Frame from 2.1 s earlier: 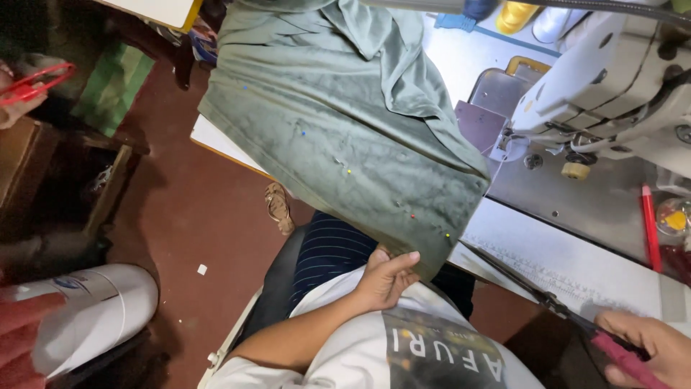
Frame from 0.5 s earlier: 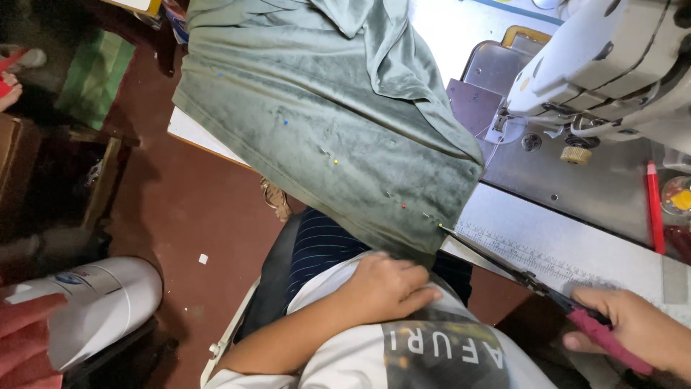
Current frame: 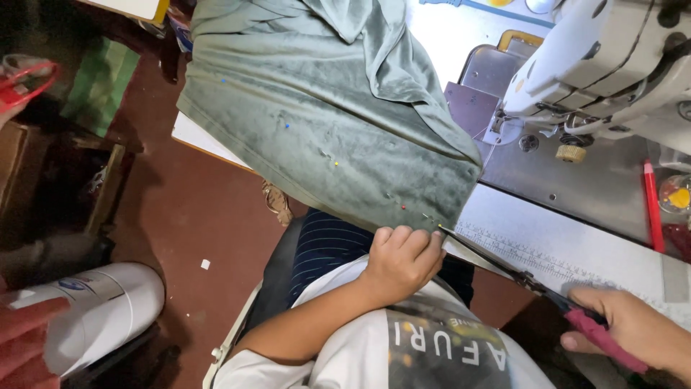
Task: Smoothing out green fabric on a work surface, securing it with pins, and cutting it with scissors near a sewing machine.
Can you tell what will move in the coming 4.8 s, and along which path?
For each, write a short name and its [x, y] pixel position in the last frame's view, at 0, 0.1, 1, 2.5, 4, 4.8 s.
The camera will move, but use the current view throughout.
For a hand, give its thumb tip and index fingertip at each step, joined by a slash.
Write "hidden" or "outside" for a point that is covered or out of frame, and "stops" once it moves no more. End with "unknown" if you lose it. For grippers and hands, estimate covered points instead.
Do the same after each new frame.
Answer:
green velvet fabric: [337, 117] [335, 117] [330, 118] [327, 100] [332, 97] [327, 93]
scissors with pink-wrapped handle: [533, 284] [531, 283] [518, 272] [530, 202] [534, 206] [534, 206]
left hand: [444, 245]/[437, 238] [438, 236]/[433, 240] [429, 240]/[430, 240] [436, 255]/[441, 243] [439, 263]/[438, 246] [434, 264]/[434, 246]
right hand: [556, 339]/[586, 331] [554, 339]/[583, 331] [538, 331]/[560, 317] [584, 247]/[559, 225] [670, 219]/[658, 217] [656, 151]/[653, 120]

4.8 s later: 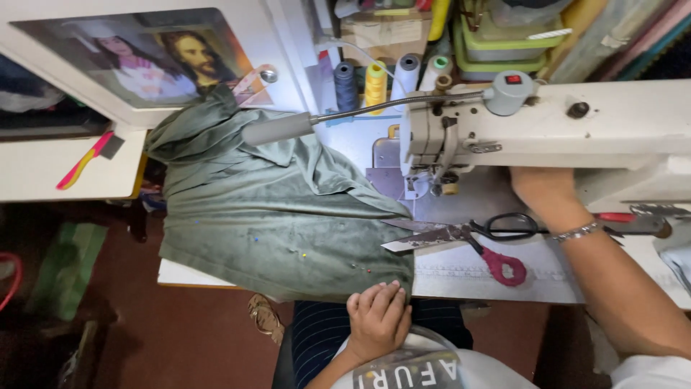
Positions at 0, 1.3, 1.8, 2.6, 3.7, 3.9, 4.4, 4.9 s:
green velvet fabric: [281, 205] [264, 214] [275, 204] [277, 204] [288, 211] stops
scissors with pink-wrapped handle: [459, 232] [459, 232] [461, 232] [470, 236] [499, 300] [488, 298] [478, 298] [479, 299]
gray gooseneck lamp: [279, 129] [293, 227] [310, 205] stops
left hand: [409, 307]/[403, 292] [407, 303]/[400, 293] [402, 293]/[398, 292] [391, 291]/[398, 291] [399, 288]/[404, 284] stops
right hand: [507, 170]/[495, 152] [284, 247]/[292, 206] [487, 254]/[487, 237] [518, 271]/[523, 259] [547, 338]/[549, 325] [535, 338]/[542, 323] [513, 342]/[527, 323] [509, 340]/[531, 323]

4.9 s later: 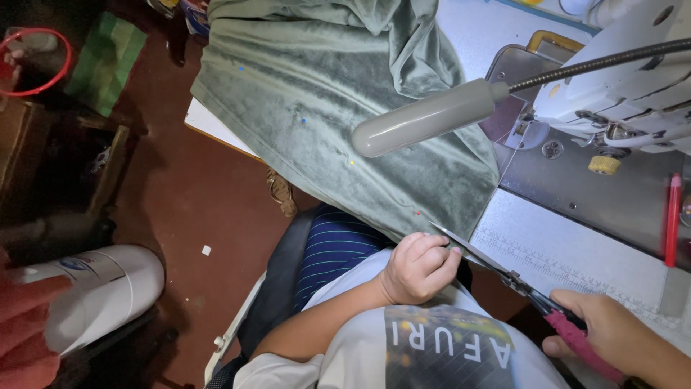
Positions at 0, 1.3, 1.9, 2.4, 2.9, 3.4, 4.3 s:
green velvet fabric: [351, 104] [344, 105] stops
scissors with pink-wrapped handle: [518, 284] [497, 267] [500, 272] [489, 265] [484, 261] [486, 262] [519, 219]
left hand: [451, 251]/[457, 252] [453, 257]/[455, 261] stops
right hand: [530, 339]/[565, 335] [517, 326]/[549, 317] [516, 325]/[552, 322] [511, 322]/[525, 315] [504, 317]/[532, 309] [506, 318]/[539, 311] [533, 279]/[574, 278]

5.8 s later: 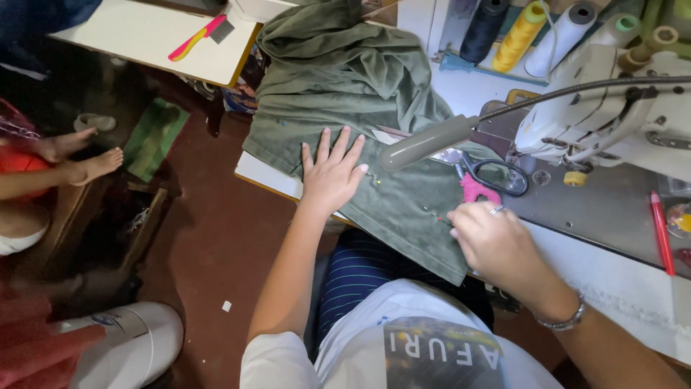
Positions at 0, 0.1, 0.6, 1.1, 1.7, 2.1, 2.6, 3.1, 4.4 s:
green velvet fabric: [351, 124] [349, 126] [352, 134] [344, 128] [368, 126] [360, 124] stops
left hand: [364, 168]/[361, 140] [364, 168]/[361, 139] [365, 168]/[362, 139] [368, 171]/[360, 138] [368, 170]/[360, 137] [367, 170]/[358, 136] [362, 175]/[356, 140] [436, 264]/[438, 226] [418, 264]/[403, 269]
right hand: [456, 234]/[452, 217] [432, 258]/[429, 227] [442, 233]/[444, 222] [439, 218]/[444, 223] [469, 234]/[475, 235] outside [595, 223]/[594, 213] [484, 198]/[487, 186] [482, 196]/[479, 175]

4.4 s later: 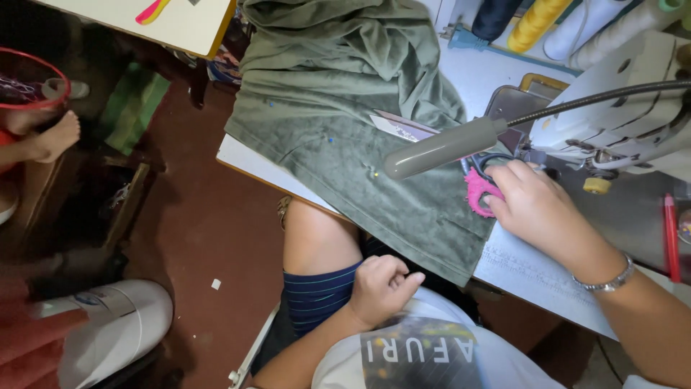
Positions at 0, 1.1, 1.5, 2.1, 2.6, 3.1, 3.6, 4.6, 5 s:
green velvet fabric: [351, 130] [359, 124] [364, 123] [357, 119] [352, 121] [347, 123] [347, 126] [343, 127] [339, 129]
scissors with pink-wrapped handle: [462, 158] [515, 237] [554, 292] [508, 257] [504, 255] [504, 252] [504, 254] [497, 254] [488, 247]
left hand: [420, 274]/[404, 278] [430, 266]/[447, 244] [433, 266]/[450, 244] [443, 265]/[451, 245] [445, 269]/[452, 246] [443, 268]/[450, 247] [443, 268]/[450, 247] [435, 271]/[448, 250] [433, 273]/[446, 252]
right hand: [491, 199]/[489, 176] [550, 304]/[565, 292] [603, 336]/[607, 343] [548, 311]/[575, 303] [540, 311]/[569, 297] [538, 307]/[572, 295] [538, 306]/[542, 272] [529, 306]/[560, 295] [520, 299]/[546, 289]

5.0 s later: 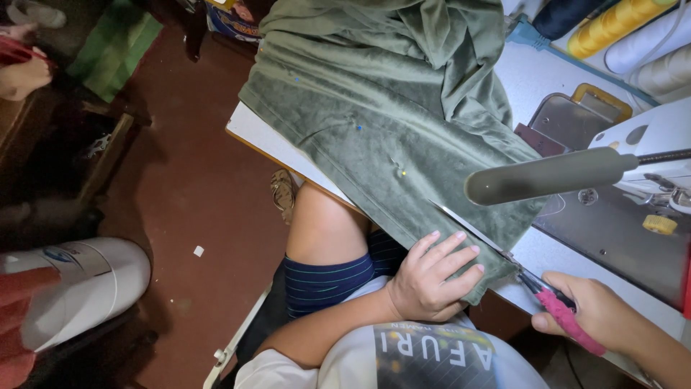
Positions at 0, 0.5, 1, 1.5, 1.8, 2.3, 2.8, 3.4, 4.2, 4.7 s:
scissors with pink-wrapped handle: [512, 265] [513, 267] [509, 264] [499, 256] [499, 256] [498, 255] [487, 244] [488, 245] [475, 234] [476, 235]
left hand: [459, 291]/[477, 271] [460, 291]/[477, 271] [463, 295]/[479, 272] [460, 297]/[477, 276] [458, 294]/[475, 275] [457, 294]/[475, 276] [454, 298]/[474, 279] [454, 296]/[473, 279] [452, 302]/[469, 284] [454, 305]/[467, 283]
right hand: [532, 319]/[561, 313] [530, 320]/[566, 318] [525, 318]/[560, 316] [515, 310]/[553, 304] [516, 311]/[549, 307] [513, 309]/[546, 308] [499, 301]/[535, 295] [501, 298]/[542, 295] [488, 286]/[521, 280] [489, 287]/[517, 283]

